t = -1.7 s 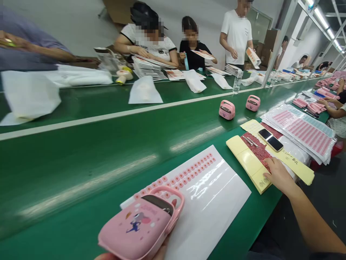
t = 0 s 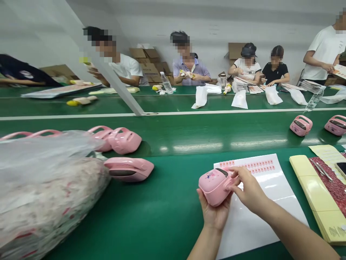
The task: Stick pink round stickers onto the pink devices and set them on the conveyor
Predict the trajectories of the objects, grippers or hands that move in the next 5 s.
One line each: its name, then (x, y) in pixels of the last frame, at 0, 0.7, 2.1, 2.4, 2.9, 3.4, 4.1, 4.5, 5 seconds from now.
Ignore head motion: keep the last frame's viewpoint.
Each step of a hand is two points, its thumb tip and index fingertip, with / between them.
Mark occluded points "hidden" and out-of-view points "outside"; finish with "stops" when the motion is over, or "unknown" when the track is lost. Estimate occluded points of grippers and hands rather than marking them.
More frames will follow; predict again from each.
pink device with handle: (217, 186) (219, 186) (222, 188) (223, 189) (221, 189) (220, 191) (212, 185) (215, 183) (240, 195)
left hand: (201, 187)/(215, 173) (205, 186)/(216, 178) (205, 187)/(224, 174) (207, 186)/(225, 176) (205, 187)/(222, 176) (207, 187)/(222, 176) (198, 186)/(207, 178) (208, 186)/(208, 173) (245, 209)/(233, 180)
right hand: (229, 186)/(225, 170) (239, 188)/(227, 182) (231, 188)/(233, 176) (233, 188)/(234, 178) (241, 186)/(232, 186) (229, 182)/(226, 175) (232, 163)/(229, 161) (237, 160)/(234, 161) (238, 184)/(237, 188)

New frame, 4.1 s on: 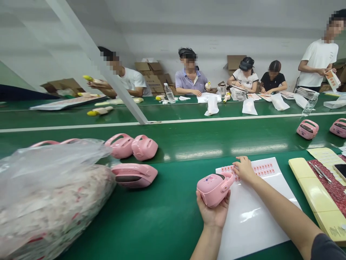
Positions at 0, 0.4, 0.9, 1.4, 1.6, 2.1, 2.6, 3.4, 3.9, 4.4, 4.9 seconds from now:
pink device with handle: (215, 189) (218, 187) (242, 196) (243, 198) (243, 198) (244, 200) (245, 200) (246, 202) (247, 202) (247, 202) (248, 205)
left hand: (201, 191)/(210, 182) (211, 190)/(211, 178) (247, 212)/(235, 183) unknown
right hand: (233, 168)/(231, 166) (238, 164)/(235, 165) (240, 185)/(239, 189) (242, 187)/(242, 191) (244, 187)/(241, 191) (250, 190)/(238, 184) (249, 200)/(240, 175) (244, 200)/(245, 172) (252, 201)/(244, 178) (253, 203)/(244, 181) (244, 205)/(241, 172)

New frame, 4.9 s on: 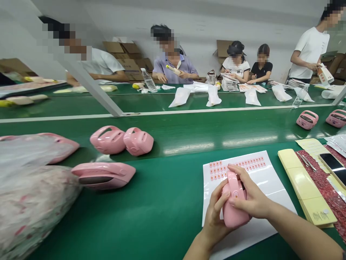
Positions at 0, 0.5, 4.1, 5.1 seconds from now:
pink device with handle: (236, 201) (232, 208) (256, 127) (256, 127)
pink device with handle: (138, 142) (138, 142) (228, 154) (216, 183)
left hand: (242, 213)/(229, 194) (224, 244)/(221, 184) (226, 176)/(226, 169) (200, 180)/(208, 169)
right hand: (231, 202)/(228, 168) (239, 186)/(238, 185) (237, 166)/(249, 145) (241, 158)/(239, 156)

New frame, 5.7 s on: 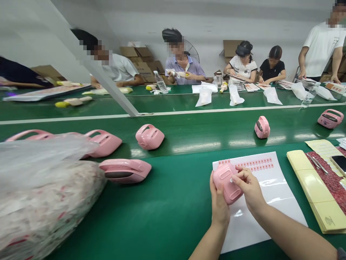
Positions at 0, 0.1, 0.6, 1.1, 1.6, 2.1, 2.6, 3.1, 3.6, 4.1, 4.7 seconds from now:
pink device with handle: (228, 182) (228, 182) (227, 183) (226, 184) (223, 182) (219, 179) (199, 176) (207, 178) (210, 179) stops
left hand: (218, 180)/(214, 170) (218, 181)/(214, 170) (217, 180)/(213, 171) (216, 180)/(213, 171) (212, 179)/(211, 169) (205, 177)/(212, 168) (181, 184)/(191, 165) (193, 181)/(205, 167) (197, 182)/(208, 170) stops
right hand: (232, 177)/(233, 182) (231, 178)/(234, 183) (231, 178)/(232, 183) (231, 182)/(229, 183) (230, 181)/(226, 180) (239, 172)/(234, 167) (231, 161)/(221, 152) (218, 170)/(227, 155) (219, 172)/(226, 158) (220, 174)/(224, 162) (218, 171)/(227, 151)

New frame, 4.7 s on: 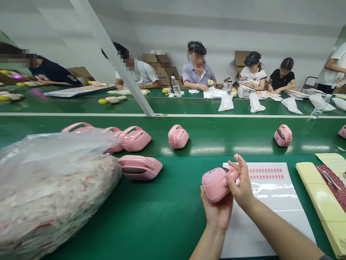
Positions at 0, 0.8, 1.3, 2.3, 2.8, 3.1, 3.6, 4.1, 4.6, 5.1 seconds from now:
pink device with handle: (218, 184) (220, 179) (251, 191) (254, 193) (254, 196) (257, 202) (249, 192) (260, 135) (273, 135) (273, 135)
left hand: (205, 185)/(217, 172) (219, 186)/(205, 171) (244, 209)/(235, 178) (249, 208)/(240, 180) (249, 211)/(242, 184) (253, 219)/(245, 187) (248, 207)/(237, 180) (240, 197)/(240, 184) (247, 206)/(244, 186) (247, 203)/(242, 184)
right hand: (228, 175)/(238, 156) (240, 160)/(243, 149) (249, 183)/(242, 161) (253, 184)/(242, 160) (244, 192)/(247, 153) (244, 179)/(241, 155) (244, 167)/(241, 155) (261, 129)/(263, 125) (323, 197)/(328, 202) (340, 229)/(345, 238)

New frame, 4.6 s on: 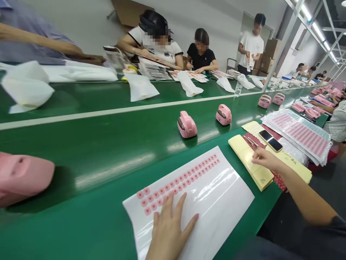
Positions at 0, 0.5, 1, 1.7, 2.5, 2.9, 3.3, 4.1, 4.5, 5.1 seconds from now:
pink device with handle: (22, 178) (22, 178) (22, 178) (50, 175) (180, 203) (152, 203) (161, 204) (163, 203) (163, 203) (100, 233)
left hand: (190, 214)/(182, 195) (188, 212)/(178, 196) (187, 227)/(180, 199) (64, 162)/(80, 163) (152, 233)/(179, 193) (118, 224)/(141, 197) (142, 218)/(151, 194) (142, 219)/(148, 195) (142, 219)/(147, 194) outside/(54, 237)
right hand: (250, 161)/(253, 163) (262, 176)/(265, 180) (230, 194)/(222, 178) (199, 211)/(196, 183) (186, 169)/(194, 150) (189, 167)/(188, 157) (159, 200)/(167, 198) (164, 196)/(170, 197) (166, 195)/(169, 197) (179, 179)/(173, 166)

